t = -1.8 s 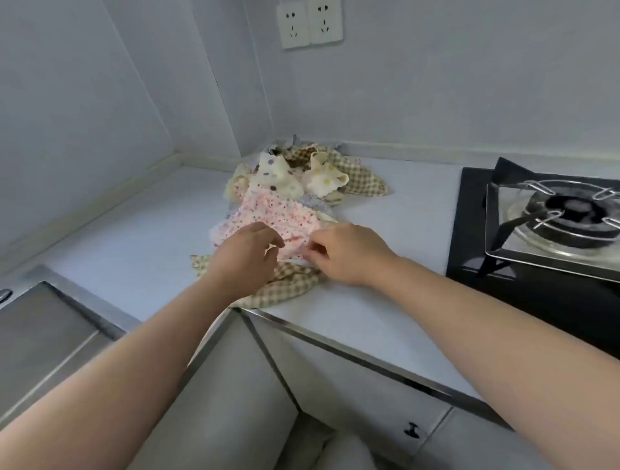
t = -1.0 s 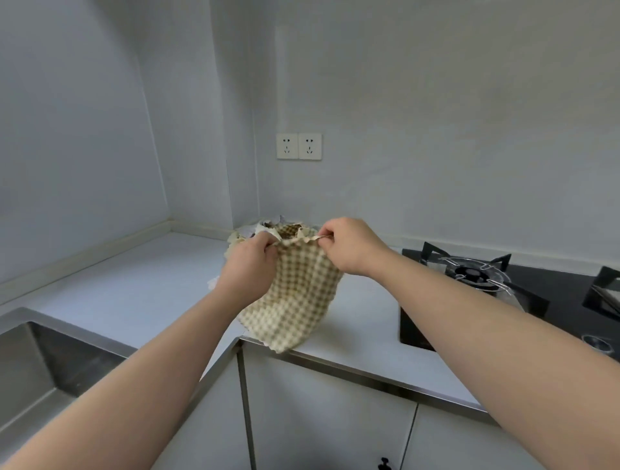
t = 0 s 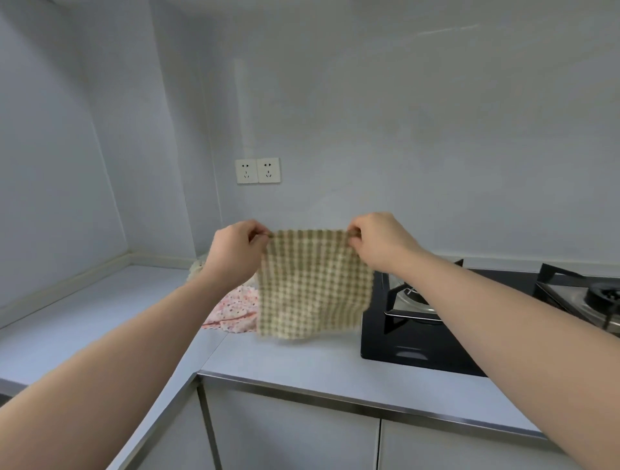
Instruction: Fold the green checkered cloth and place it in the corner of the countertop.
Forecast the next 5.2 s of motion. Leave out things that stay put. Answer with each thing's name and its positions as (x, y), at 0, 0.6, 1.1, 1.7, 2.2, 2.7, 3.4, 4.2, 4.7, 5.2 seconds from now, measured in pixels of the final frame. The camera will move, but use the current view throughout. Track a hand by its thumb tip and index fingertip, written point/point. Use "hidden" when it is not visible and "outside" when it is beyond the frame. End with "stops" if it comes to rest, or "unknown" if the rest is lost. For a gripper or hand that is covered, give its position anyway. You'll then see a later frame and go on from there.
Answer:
green checkered cloth: (312, 283) (306, 274) (309, 331) (305, 352) (306, 354) (303, 356) (304, 357) (302, 358) (303, 359) (306, 355)
left hand: (258, 232)/(267, 236) (256, 216)/(262, 219) (269, 279)/(268, 282) (257, 355)/(261, 351) (260, 381)/(260, 378) (251, 374)/(250, 373) (287, 345)/(292, 326) (263, 343)/(260, 335) (256, 329)/(251, 328) (262, 331)/(256, 325)
right hand: (349, 242)/(347, 243) (343, 230)/(349, 228) (347, 282)/(346, 280) (358, 361)/(350, 356) (353, 365)/(352, 366) (346, 375)/(353, 375) (318, 333)/(312, 318) (336, 344)/(345, 326) (352, 341)/(344, 333) (355, 333)/(341, 329)

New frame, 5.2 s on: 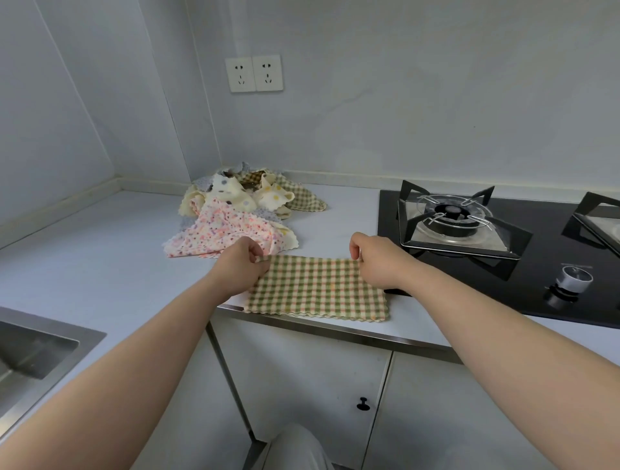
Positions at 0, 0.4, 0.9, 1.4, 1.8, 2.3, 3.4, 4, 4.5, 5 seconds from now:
green checkered cloth: (316, 287) (319, 282) (311, 268) (318, 268) (305, 264) (315, 264) (331, 251) (326, 243) (343, 231) (354, 250)
left hand: (267, 262)/(260, 255) (262, 241)/(253, 240) (280, 235)/(297, 231) (315, 227)/(319, 226) (285, 212)/(291, 217) (279, 211)/(286, 217) (308, 230)/(309, 224) (299, 193)/(296, 192) (338, 175)/(329, 176) (326, 204)/(324, 207)
right hand: (370, 265)/(355, 261) (372, 256)/(350, 270) (331, 252)/(336, 259) (323, 241)/(335, 249) (327, 259)/(330, 249) (318, 245)/(315, 236) (337, 227)/(335, 204) (340, 211)/(343, 207) (375, 215)/(336, 234) (397, 211)/(378, 233)

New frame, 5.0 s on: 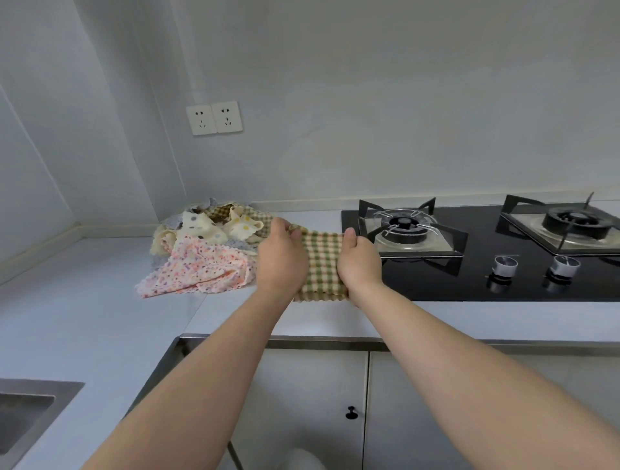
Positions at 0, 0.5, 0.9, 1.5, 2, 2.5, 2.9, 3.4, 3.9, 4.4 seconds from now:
green checkered cloth: (322, 265) (424, 274) (561, 257) outside outside outside outside outside outside outside
left hand: (292, 227)/(290, 230) (390, 236)/(400, 259) (530, 214)/(528, 231) outside outside outside outside outside outside outside
right hand: (354, 227)/(341, 248) (462, 231)/(452, 256) (619, 223)/(597, 246) outside outside outside outside outside outside outside

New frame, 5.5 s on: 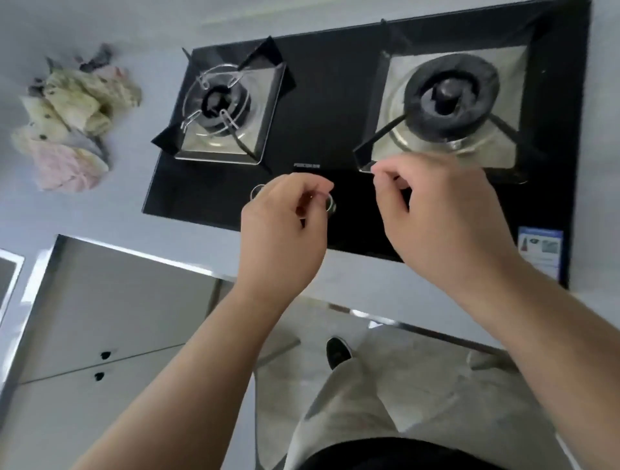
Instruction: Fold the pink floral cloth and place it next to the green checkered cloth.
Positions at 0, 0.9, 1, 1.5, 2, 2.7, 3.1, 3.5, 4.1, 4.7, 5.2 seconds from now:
pink floral cloth: (64, 167) (64, 167) (64, 167) (62, 162) (43, 162) (21, 198) (55, 184) (54, 168) (11, 158) (95, 212) (128, 188)
left hand: (316, 198)/(332, 191) (2, 196)/(12, 190) (6, 183)/(18, 178) (68, 189)/(72, 181) (22, 181)/(8, 168) outside outside outside outside (42, 217)/(46, 223) (77, 188)/(79, 178)
right hand: (388, 174)/(380, 183) (22, 172)/(40, 177) (39, 166)/(53, 172) (68, 166)/(87, 166) (6, 169)/(3, 165) outside outside outside outside (93, 221)/(101, 214) (119, 186)/(132, 172)

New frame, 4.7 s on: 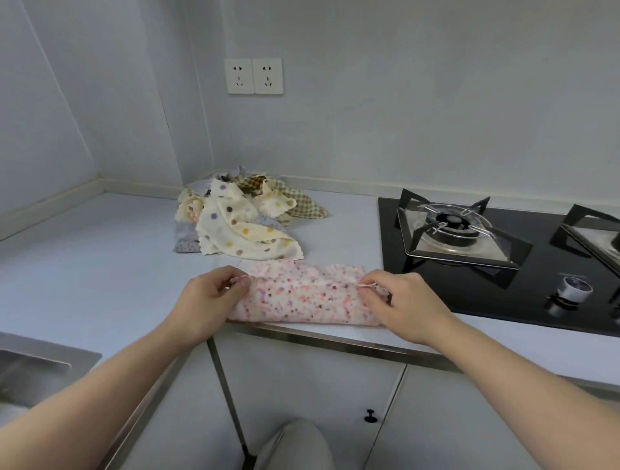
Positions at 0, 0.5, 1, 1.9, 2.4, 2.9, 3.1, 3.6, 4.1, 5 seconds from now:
pink floral cloth: (302, 294) (297, 283) (302, 272) (315, 263) (316, 266) (312, 260) (310, 249) (311, 289) (303, 288) (309, 289)
left hand: (246, 279)/(251, 289) (254, 267)/(252, 259) (255, 254)/(249, 242) (251, 237)/(243, 239) (257, 241)/(262, 233) (266, 233)/(262, 235) (262, 268)/(265, 261) (264, 305)/(258, 308) (294, 287)/(284, 263) (285, 283)/(259, 260)
right hand: (362, 289)/(359, 287) (344, 269)/(346, 262) (345, 258)/(345, 242) (369, 247)/(371, 240) (373, 261)/(372, 247) (371, 252)/(376, 243) (373, 261)/(366, 258) (377, 310)/(370, 314) (313, 287)/(319, 268) (342, 278)/(358, 261)

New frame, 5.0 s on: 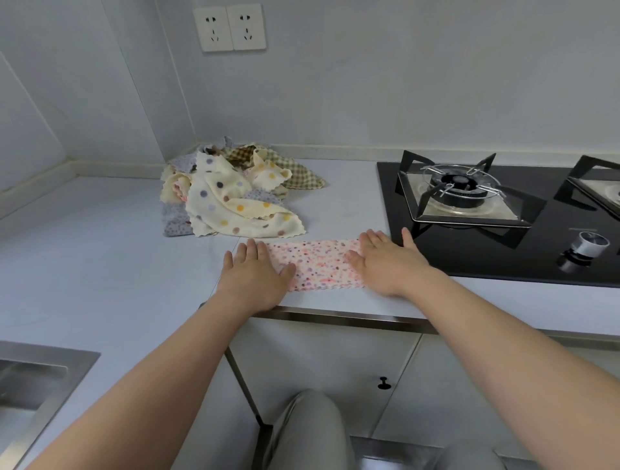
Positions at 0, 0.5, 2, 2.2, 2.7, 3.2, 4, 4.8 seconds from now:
pink floral cloth: (316, 265) (314, 266) (328, 252) (327, 244) (328, 236) (333, 230) (339, 222) (339, 233)
left hand: (289, 261)/(258, 238) (257, 241)/(251, 244) (309, 200)/(300, 188) (310, 195)/(302, 186) (311, 185)/(299, 172) (289, 195)/(277, 187) (287, 187)/(298, 198) (301, 198)/(321, 220)
right hand: (350, 250)/(364, 231) (366, 243)/(353, 239) (325, 211)/(326, 219) (323, 199)/(328, 208) (323, 200)/(349, 216) (329, 178)/(357, 185) (356, 188)/(341, 155) (359, 180)/(362, 196)

